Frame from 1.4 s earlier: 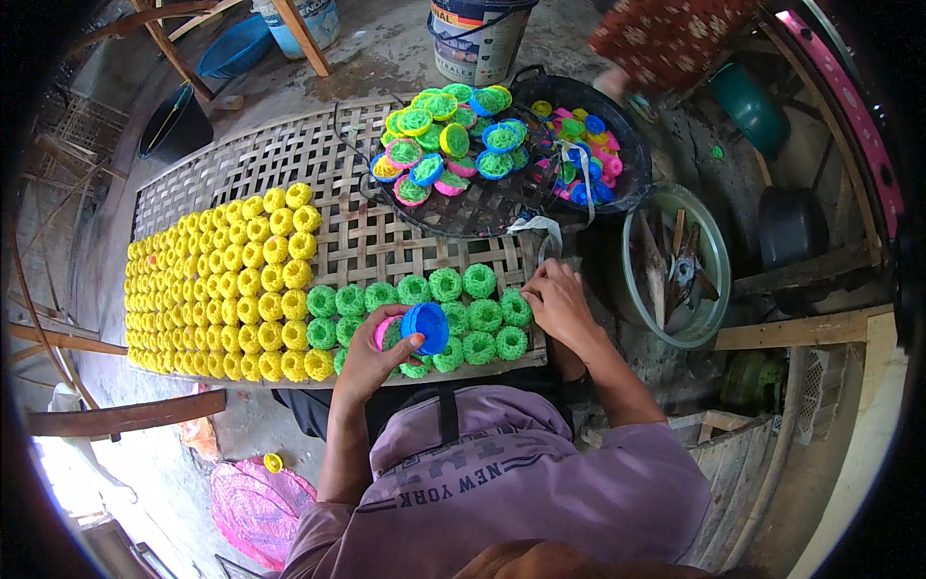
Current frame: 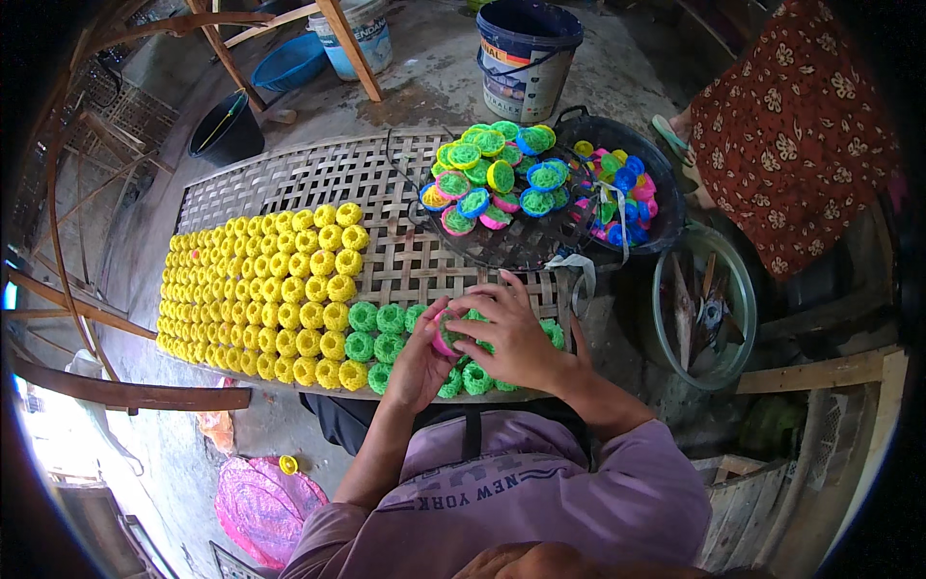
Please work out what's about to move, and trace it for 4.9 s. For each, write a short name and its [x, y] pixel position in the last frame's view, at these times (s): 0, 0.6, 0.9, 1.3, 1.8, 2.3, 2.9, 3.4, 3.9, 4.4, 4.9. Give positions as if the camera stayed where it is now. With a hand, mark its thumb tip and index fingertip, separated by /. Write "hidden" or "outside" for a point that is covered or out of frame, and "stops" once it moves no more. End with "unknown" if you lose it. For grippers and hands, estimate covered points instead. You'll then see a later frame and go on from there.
pink plastic mold: [446, 334] [470, 336] [462, 338] [451, 326] [532, 276] hidden hidden hidden hidden hidden hidden
blue plastic mold: hidden hidden hidden hidden hidden hidden [393, 347] [328, 381] [291, 389] [283, 408] [385, 377]
blue plastic mold: hidden hidden hidden hidden hidden hidden [394, 383] [342, 413] [305, 420] [296, 436] [360, 406]
green noodle cracker: [460, 331] [494, 320] [549, 298] [538, 298] [539, 311] [540, 323] stops
green noodle cracker: hidden hidden hidden hidden hidden hidden [410, 333] [350, 356] [358, 301] [349, 322] [352, 307]
green noodle cracker: hidden hidden hidden hidden hidden hidden [378, 392] [323, 426] [286, 431] [279, 447] [349, 412]
left hand: [428, 322]/[446, 301] [463, 330]/[469, 305] [467, 334]/[466, 310] [452, 319]/[453, 297] [461, 335]/[446, 298] [375, 345]/[374, 320] [369, 342]/[406, 325] [309, 386]/[333, 368] [271, 397]/[293, 381] [262, 418]/[282, 402] [324, 381]/[347, 384]
right hand: [465, 342]/[459, 331] [514, 319]/[507, 309] [553, 297]/[554, 292] [559, 294]/[561, 282] [530, 302]/[532, 244] [539, 231]/[526, 194] [408, 397]/[382, 353] [347, 368]/[334, 360] [339, 316]/[345, 294] [346, 326]/[336, 311] [386, 383]/[382, 359]

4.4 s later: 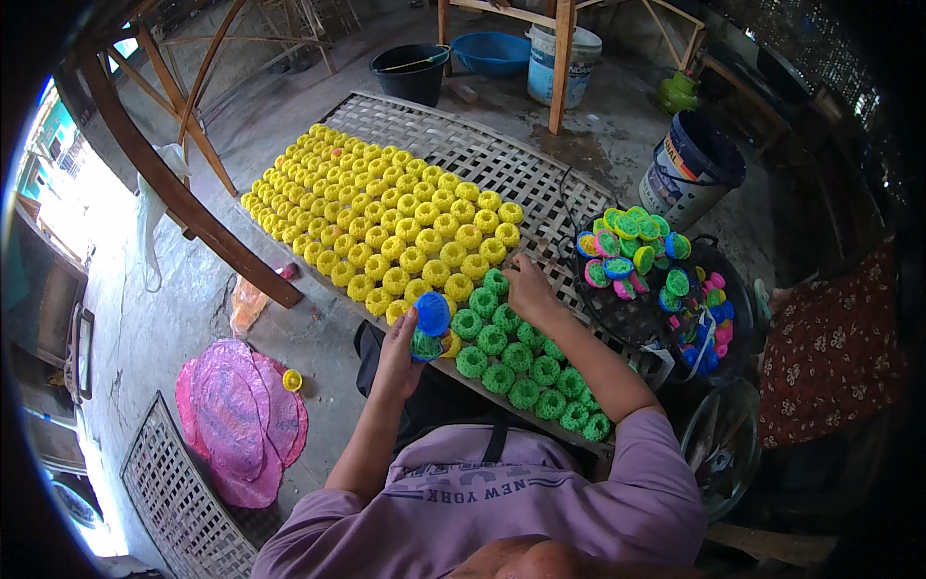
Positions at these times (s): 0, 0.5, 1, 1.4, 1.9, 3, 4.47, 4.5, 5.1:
blue plastic mold: [433, 313] [571, 330] hidden hidden hidden hidden hidden hidden hidden
blue plastic mold: [427, 345] [510, 347] [545, 334] [528, 345] [457, 316] [447, 318] [501, 331] [499, 331] [493, 318]
green noodle cracker: [425, 343] [500, 346] [510, 348] [519, 350] [539, 277] [530, 285] stops
green noodle cracker: hidden hidden hidden hidden hidden hidden [613, 264] [613, 264] [593, 280]
left hand: [408, 309]/[428, 308] [493, 311]/[509, 324] [574, 354]/[563, 328] [552, 367]/[545, 313] [455, 306]/[439, 280] [414, 290]/[448, 291] [507, 304]/[509, 295] [505, 303]/[507, 296] [477, 286]/[494, 293]
right hand: [513, 282]/[509, 265] [566, 335]/[579, 315] [616, 310]/[588, 312] [537, 328]/[516, 336] [540, 276]/[545, 260] [629, 267]/[627, 254] [569, 286]/[579, 271] [567, 288]/[575, 274] [608, 271]/[612, 263]

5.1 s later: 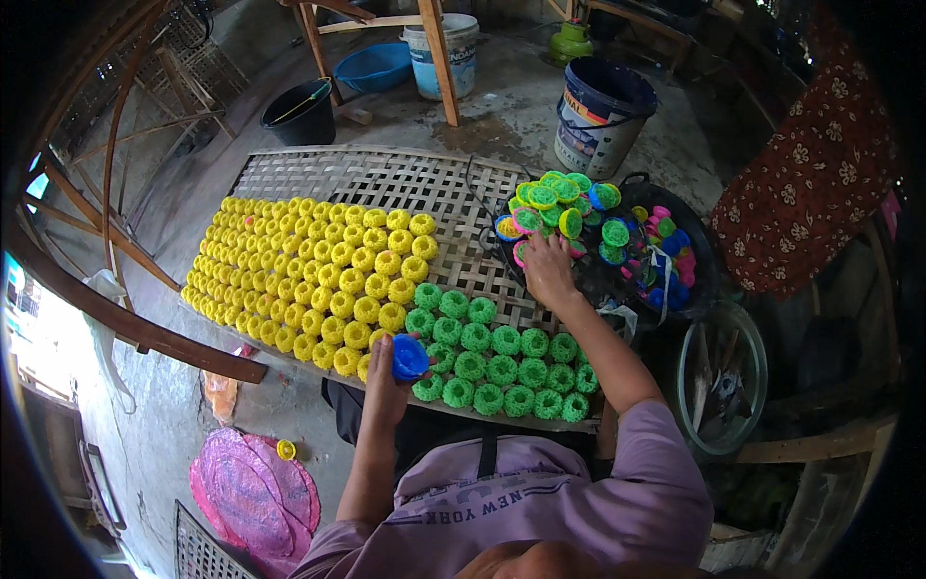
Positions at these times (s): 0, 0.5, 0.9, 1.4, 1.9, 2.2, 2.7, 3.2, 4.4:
blue plastic mold: [407, 362] [426, 355] [426, 358] [421, 347] [452, 347] [584, 267] hidden hidden hidden
blue plastic mold: [408, 355] [429, 350] [432, 355] [427, 346] [457, 346] [590, 265] hidden hidden hidden
pink plastic mold: [525, 253] [438, 347] [443, 353] [436, 345] [469, 348] [597, 266] hidden hidden hidden
green plastic mold: hidden hidden hidden hidden hidden hidden [616, 233] [486, 331] [397, 363]
blue plastic mold: hidden hidden hidden hidden hidden hidden hidden [460, 314] [368, 352]
blue plastic mold: hidden hidden hidden hidden hidden hidden hidden [494, 357] [404, 396]
green noodle cracker: [499, 292] [477, 318] [460, 338] [512, 295] [509, 317] stops
green noodle cracker: hidden hidden hidden hidden hidden hidden hidden [482, 325] [452, 266]
left hand: [377, 338]/[404, 335] [428, 344]/[434, 327] [435, 349]/[432, 332] [432, 340]/[427, 325] [468, 345]/[451, 319] [472, 349]/[453, 314] [442, 357]/[431, 324] [452, 317]/[486, 312] [368, 354]/[382, 345]
right hand: [526, 267]/[527, 257] [448, 356]/[446, 345] [485, 329]/[469, 328] [517, 291]/[527, 277] [494, 354]/[486, 310] [580, 295]/[604, 240] [597, 253]/[612, 223] [479, 366]/[481, 316] [438, 270]/[450, 250]

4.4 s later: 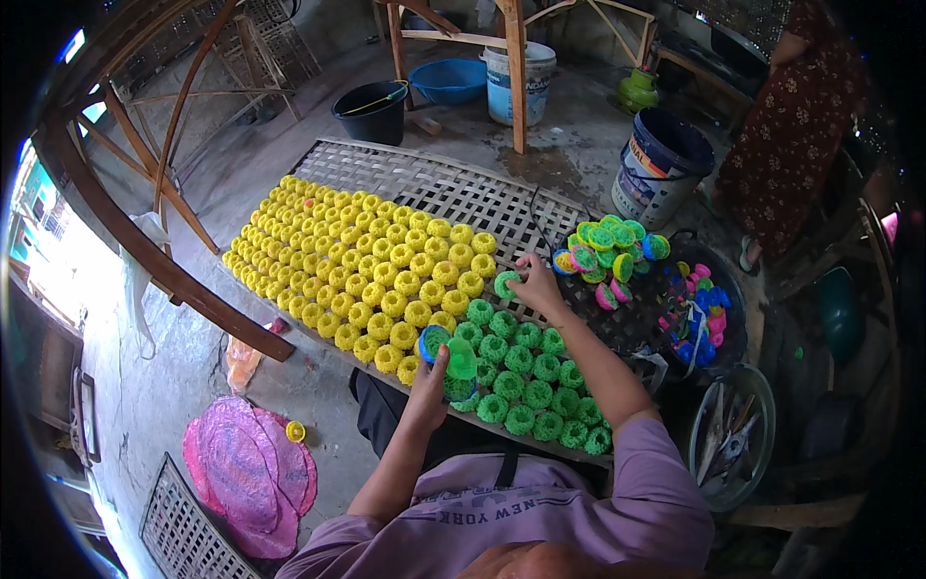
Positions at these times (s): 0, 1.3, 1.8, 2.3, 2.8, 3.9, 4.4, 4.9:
green plastic mold: [460, 359] [705, 284] hidden hidden hidden hidden hidden hidden
blue plastic mold: [434, 345] [484, 366] [502, 415] [490, 416] [483, 366] [473, 346] [461, 343] [638, 286]
blue plastic mold: [460, 391] [485, 410] [499, 444] [486, 440] [480, 394] [459, 361] [453, 378] [439, 372]
green noodle cracker: [508, 284] [493, 298] stops
green noodle cracker: [435, 342] [465, 351] [473, 351] [480, 350] [488, 350] [521, 297] stops
green noodle cracker: [460, 388] [472, 399] [488, 425] [480, 426] [477, 394] hidden hidden [432, 373]
left hand: [436, 345]/[446, 341] [482, 371]/[489, 355] [500, 405]/[506, 395] [476, 390]/[494, 393] [467, 345]/[489, 352] [488, 363]/[467, 330] [470, 350]/[456, 337] [420, 339]/[443, 340]
right hand: [506, 282]/[519, 266] [679, 307]/[715, 275] [517, 433]/[511, 421] [505, 420]/[494, 408] [503, 349]/[493, 340] [522, 288]/[537, 274] [524, 305]/[528, 291] [617, 304]/[632, 270]

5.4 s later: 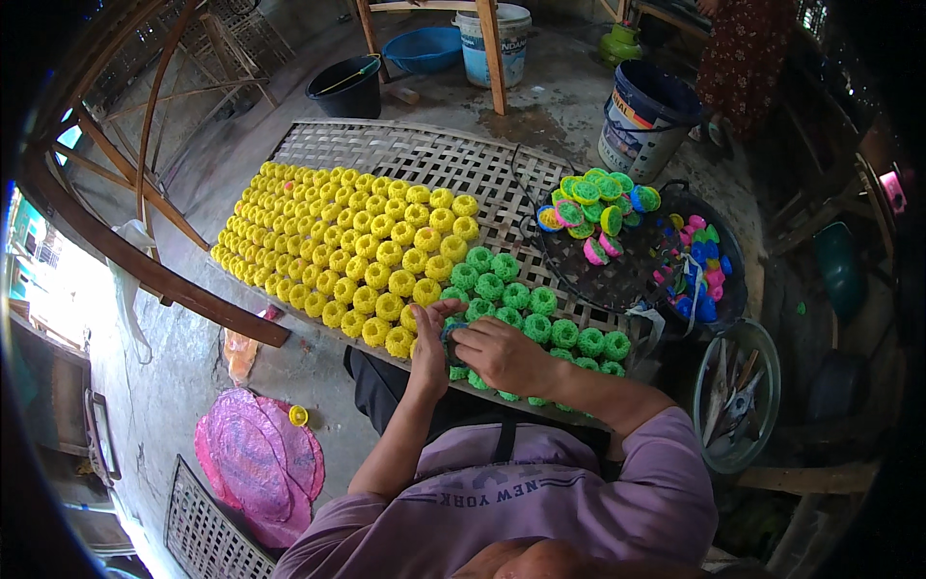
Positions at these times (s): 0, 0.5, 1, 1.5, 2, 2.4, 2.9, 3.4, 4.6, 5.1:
yellow plastic mold: [298, 415] [298, 415] [298, 415] [298, 415] [294, 415] [290, 414] [479, 363] [591, 338] outside outside
blue plastic mold: [453, 337] [446, 345] [388, 345] [373, 364] [410, 373] [448, 380] [505, 389] hidden hidden hidden
green noodle cracker: [454, 333] [456, 331] [502, 239] [486, 241] [489, 230] stops
left hand: [407, 305]/[455, 306] [408, 305]/[453, 308] [367, 307]/[386, 303] [351, 330]/[372, 328] [293, 405]/[277, 402] [297, 408]/[281, 402] [528, 400]/[489, 336] [639, 373]/[618, 313] [646, 370]/[665, 335] [588, 394]/[602, 369]
right hand: [466, 362]/[458, 349] [469, 334]/[463, 322] [499, 236]/[501, 230] [485, 238]/[484, 235] [512, 275]/[505, 255] [518, 287]/[511, 271] [517, 325]/[474, 352] [748, 272]/[771, 269] [728, 576]/[733, 573] [798, 453]/[798, 442]

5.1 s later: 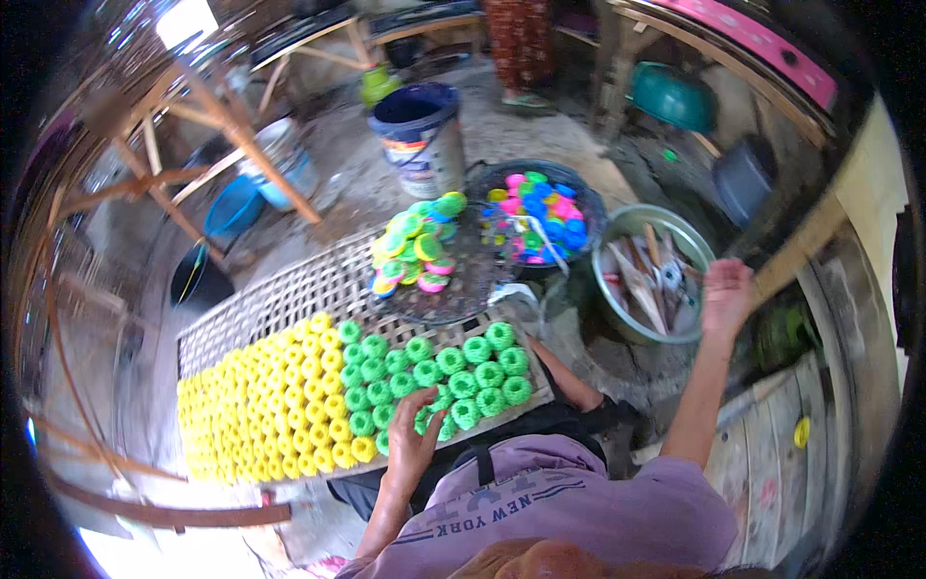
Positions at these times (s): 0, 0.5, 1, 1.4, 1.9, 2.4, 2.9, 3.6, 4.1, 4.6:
round woven bamboo tray: [437, 269] [445, 274] [459, 236] [453, 214] [421, 173] [406, 93] [537, 71] [551, 194] [643, 200] [709, 212]
pile of filled colorful molds: [415, 245] [415, 245] [422, 235] [415, 266] [423, 269] stops
left hand: [442, 414]/[433, 391] [380, 458]/[370, 446] [360, 435]/[353, 423] [347, 443]/[341, 432] [346, 444]/[340, 434] [350, 432]/[344, 420] [349, 426]/[345, 417] [371, 398]/[370, 389] [376, 390]/[376, 382] [431, 363]/[433, 355]
right hand: [740, 277]/[731, 269] [518, 241]/[530, 239] [499, 217]/[505, 218] [468, 176]/[473, 182] [445, 147]/[443, 149] [492, 69]/[491, 77] [608, 89]/[608, 91] [589, 202]/[588, 204] [665, 249]/[664, 244] [740, 273]/[736, 271]

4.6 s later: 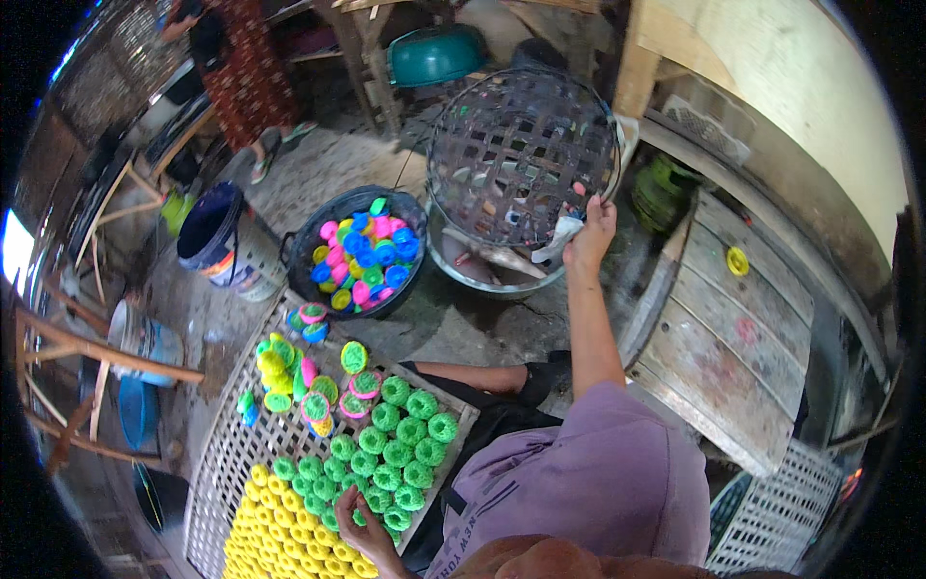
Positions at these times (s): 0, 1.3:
round woven bamboo tray: [522, 156] [803, 238]
left hand: [357, 500]/[353, 492] [391, 492]/[387, 483]
right hand: [593, 200]/[588, 201] [760, 257]/[772, 256]

